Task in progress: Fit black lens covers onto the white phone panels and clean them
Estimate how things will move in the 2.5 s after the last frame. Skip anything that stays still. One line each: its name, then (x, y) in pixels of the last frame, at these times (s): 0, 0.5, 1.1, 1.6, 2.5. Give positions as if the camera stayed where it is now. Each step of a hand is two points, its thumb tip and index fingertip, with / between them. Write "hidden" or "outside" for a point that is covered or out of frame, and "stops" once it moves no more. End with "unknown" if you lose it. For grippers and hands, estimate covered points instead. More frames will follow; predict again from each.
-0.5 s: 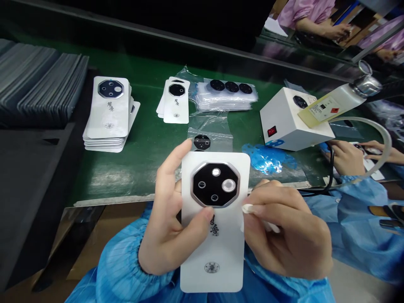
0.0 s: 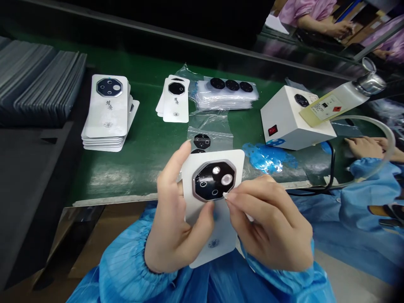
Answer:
white phone back panel: (213, 209) (211, 205) (212, 212) (213, 224) (213, 219)
small white cleaning cloth: (239, 207) (233, 204) (233, 204) (265, 218) (261, 215)
left hand: (215, 204)/(192, 139) (214, 205)/(189, 150) (215, 204)/(198, 147) (213, 208)/(195, 139) (211, 208)/(190, 143)
right hand: (233, 199)/(227, 203) (223, 191)/(219, 193) (224, 192)/(222, 197) (264, 205)/(282, 214) (249, 201)/(245, 205)

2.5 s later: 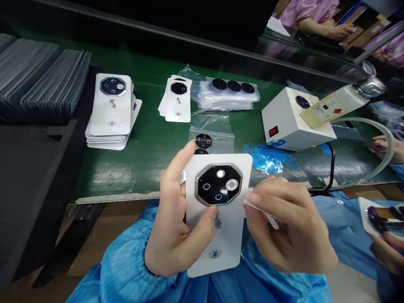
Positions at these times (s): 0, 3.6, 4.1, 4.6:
white phone back panel: (217, 215) (186, 174) (199, 199) (209, 202)
small white cleaning cloth: (263, 213) (348, 94) (222, 191) (229, 194)
left hand: (214, 205)/(196, 141) (190, 151)/(165, 124) (198, 183)/(170, 137) (208, 188)/(188, 142)
right hand: (251, 199)/(248, 202) (340, 82)/(331, 86) (214, 181)/(207, 183) (217, 183)/(213, 184)

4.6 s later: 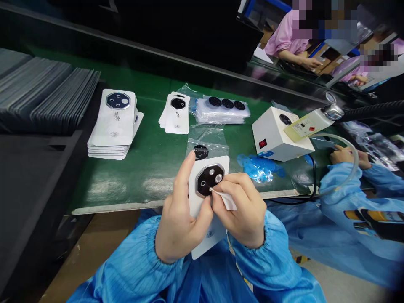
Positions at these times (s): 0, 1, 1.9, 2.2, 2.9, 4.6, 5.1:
white phone back panel: (209, 207) (216, 213) (215, 208) (215, 207) (216, 199) (222, 212) (222, 215)
small white cleaning cloth: (225, 199) (239, 203) (229, 204) (228, 202) (227, 202) (250, 214) (247, 214)
left hand: (207, 195)/(191, 154) (213, 200)/(200, 155) (213, 202)/(205, 158) (214, 198)/(211, 157) (213, 198)/(217, 158) (221, 206)/(205, 155) (220, 204)/(206, 153)
right hand: (215, 190)/(211, 191) (226, 194)/(225, 195) (222, 195)/(216, 197) (221, 193)/(217, 195) (222, 190)/(216, 196) (235, 202)/(234, 206) (235, 202)/(231, 207)

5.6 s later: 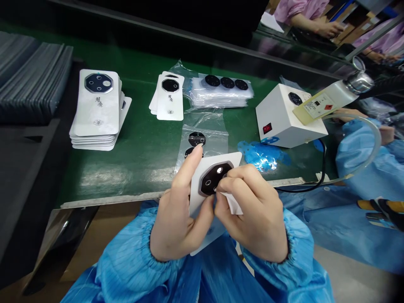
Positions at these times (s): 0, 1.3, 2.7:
white phone back panel: (211, 203) (213, 207) (212, 225)
small white cleaning cloth: (231, 202) (235, 202) (266, 224)
left hand: (213, 200)/(193, 149) (218, 206)/(204, 149) (216, 217)/(195, 148)
right hand: (222, 189)/(216, 194) (224, 187)/(219, 193) (243, 201)/(250, 211)

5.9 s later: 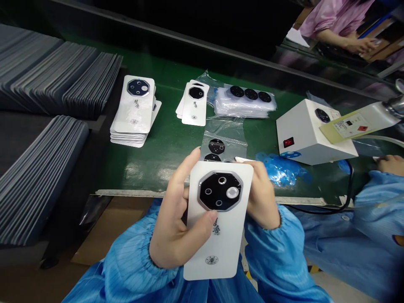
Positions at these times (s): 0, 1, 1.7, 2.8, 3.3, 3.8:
white phone back panel: (217, 221) (223, 220) (220, 218) (222, 225) (225, 233) (222, 225)
black octagonal lens cover: hidden (286, 178) (247, 207) (244, 215) stops
left hand: (219, 211)/(198, 151) (227, 215)/(212, 152) (216, 198)/(208, 152) (210, 200)/(211, 161) (213, 209)/(214, 163) (210, 199)/(208, 159)
right hand: (228, 181)/(230, 164) (272, 195)/(303, 159) (240, 226)/(257, 184) (242, 237)/(253, 190) unknown

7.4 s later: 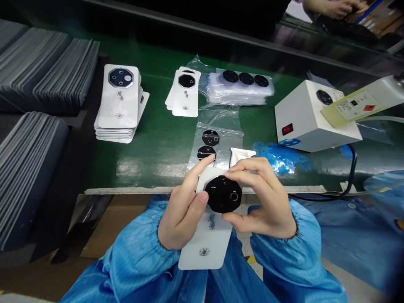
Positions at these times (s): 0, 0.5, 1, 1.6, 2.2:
white phone back panel: (209, 219) (210, 218) (209, 219) (209, 219) (222, 218)
left hand: (208, 192)/(211, 155) (210, 193)/(212, 154) (208, 192)/(210, 155) (207, 192)/(206, 155) (211, 195)/(200, 147)
right hand: (220, 215)/(227, 178) (220, 215)/(227, 181) (219, 213)/(224, 180) (216, 214)/(224, 182) (226, 205)/(228, 174)

